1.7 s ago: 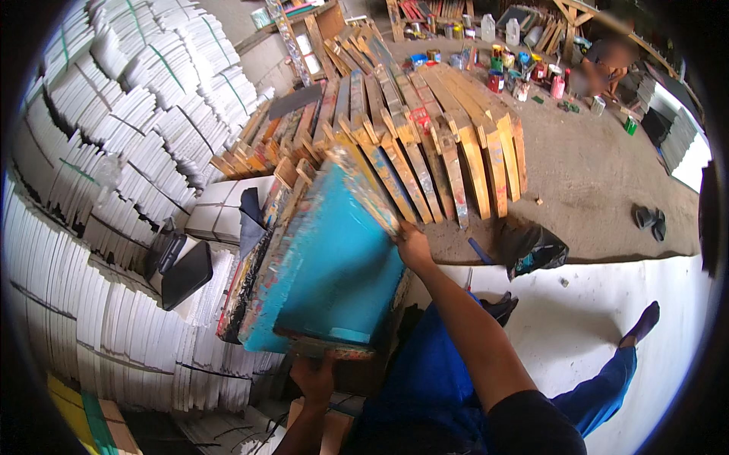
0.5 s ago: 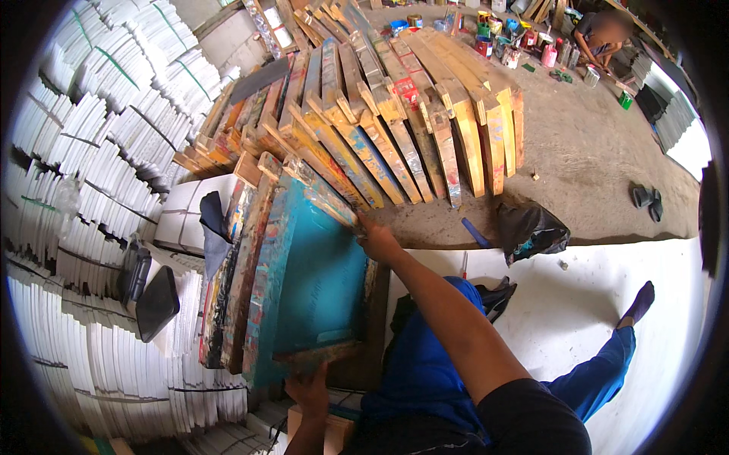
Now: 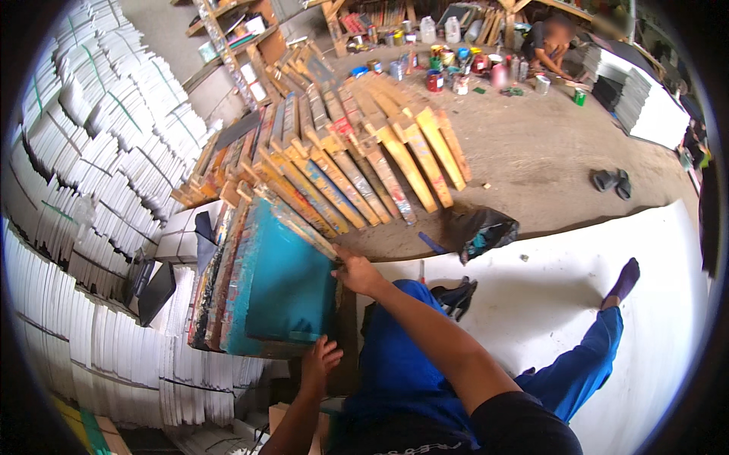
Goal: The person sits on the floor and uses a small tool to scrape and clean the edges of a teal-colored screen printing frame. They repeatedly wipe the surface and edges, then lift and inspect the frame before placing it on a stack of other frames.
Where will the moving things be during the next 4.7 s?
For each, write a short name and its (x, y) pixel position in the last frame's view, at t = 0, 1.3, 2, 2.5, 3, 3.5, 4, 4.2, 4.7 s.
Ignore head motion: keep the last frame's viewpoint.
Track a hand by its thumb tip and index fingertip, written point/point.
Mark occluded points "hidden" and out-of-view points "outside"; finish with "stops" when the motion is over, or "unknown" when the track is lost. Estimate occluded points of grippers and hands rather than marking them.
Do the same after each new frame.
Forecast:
wooden frame with grey-green mesh: (447, 134) (427, 109) (527, 131) (608, 226) (580, 263) (555, 281) (553, 291) (554, 289) (565, 276)
left hand: (317, 336)/(325, 334) (449, 127)/(441, 124) (497, 157)/(492, 155) (532, 203)/(525, 190) (519, 244)/(519, 239) (500, 264)/(498, 261) (503, 269)/(497, 268) stops
right hand: (334, 273)/(337, 244) (447, 122)/(453, 103) (568, 132)/(580, 108) (690, 210)/(699, 183) (660, 242)/(669, 225) (630, 256)/(633, 247) (627, 274)/(632, 263) (628, 275)/(633, 261) (634, 276)/(642, 257)

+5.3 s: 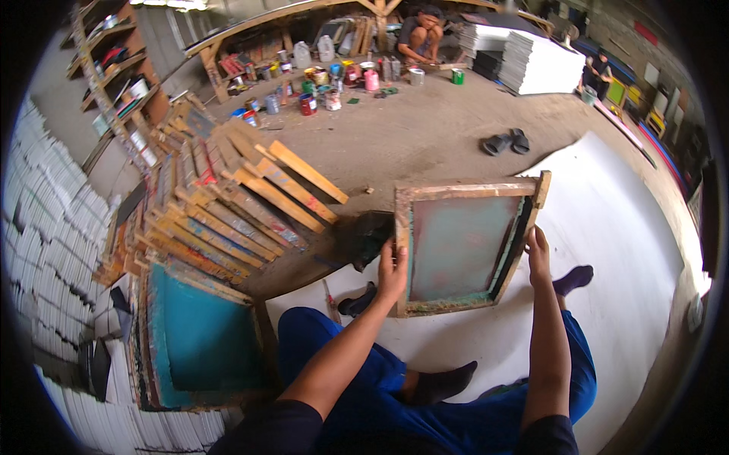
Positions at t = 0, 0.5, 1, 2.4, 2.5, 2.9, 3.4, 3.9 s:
wooden frame with grey-green mesh: (465, 248) (468, 212) (449, 149) (311, 165) (309, 162) (315, 146) (304, 154) (298, 158)
left hand: (403, 249)/(397, 237) (399, 245)/(386, 235) (378, 177)/(368, 170) (341, 187)/(334, 190) (339, 185)/(335, 191) (349, 181)/(338, 185) (335, 171)/(314, 174) (330, 193)/(315, 198)
right hand: (531, 232)/(532, 221) (530, 191)/(542, 173) (503, 117)/(515, 100) (304, 124)/(301, 106) (303, 124)/(303, 108) (298, 129)/(311, 123) (293, 148)/(298, 142) (302, 154)/(305, 144)

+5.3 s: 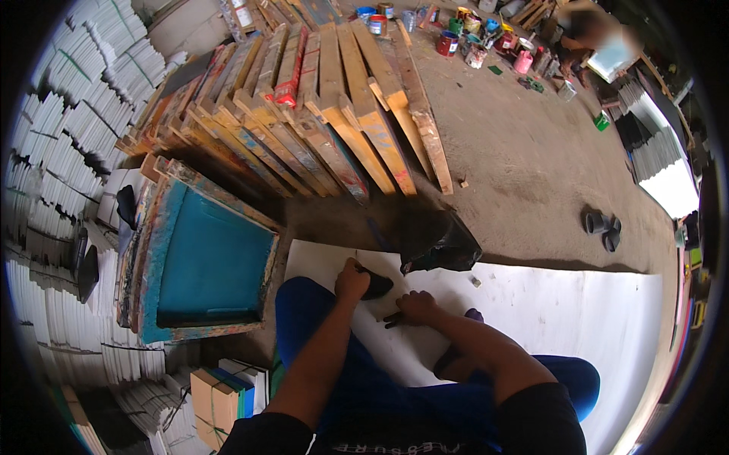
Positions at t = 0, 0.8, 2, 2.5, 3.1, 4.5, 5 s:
black-handled pliers: (398, 318) (393, 315) (305, 53) (295, 72) (300, 50) (307, 57) (307, 57)
red-handled screwdriver: hidden (358, 264) (286, 62) (297, 84) (295, 69) (312, 68) (312, 68)
dark cloth rag: (376, 284) (376, 298) (288, 128) (295, 146) (314, 157) (361, 269) (331, 216)
blue utility knife: (378, 235) (378, 235) hidden hidden hidden (371, 229) (315, 175)
left hand: (363, 272)/(361, 277) (361, 270)/(356, 275) (252, 96)/(253, 90) (274, 115)/(279, 121) (290, 125)/(294, 129) (352, 247)/(354, 248) (310, 178)/(316, 180)
right hand: (396, 319)/(403, 310) (401, 317)/(393, 303) (285, 71)/(294, 76) (309, 78)/(304, 62) (298, 63)/(313, 46) (376, 237)/(378, 233) (333, 191)/(333, 180)

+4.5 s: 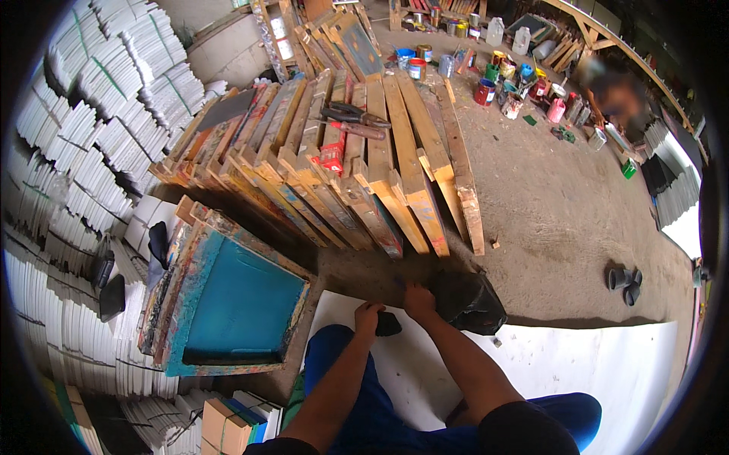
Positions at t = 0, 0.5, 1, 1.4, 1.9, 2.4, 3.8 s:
dark cloth rag: (387, 324) (369, 283) (336, 234) (325, 156) (335, 124) stops
blue utility knife: (401, 284) (356, 242) (347, 131) (346, 139) (368, 143) stops
black plastic bag: (469, 301) (469, 301) (469, 301) (469, 301) (469, 301) (464, 301) (531, 285)
left hand: (381, 301)/(382, 303) (351, 244)/(356, 244) (308, 236)/(303, 213) (318, 160)/(296, 151) (363, 191)/(340, 173) (428, 315)/(420, 306) (525, 286)/(514, 278)
right hand: (405, 292)/(407, 289) (373, 259)/(372, 246) (365, 137)/(363, 129) (374, 148)/(377, 140) (482, 264)/(489, 262) (489, 337)/(496, 334) (548, 284)/(560, 266)

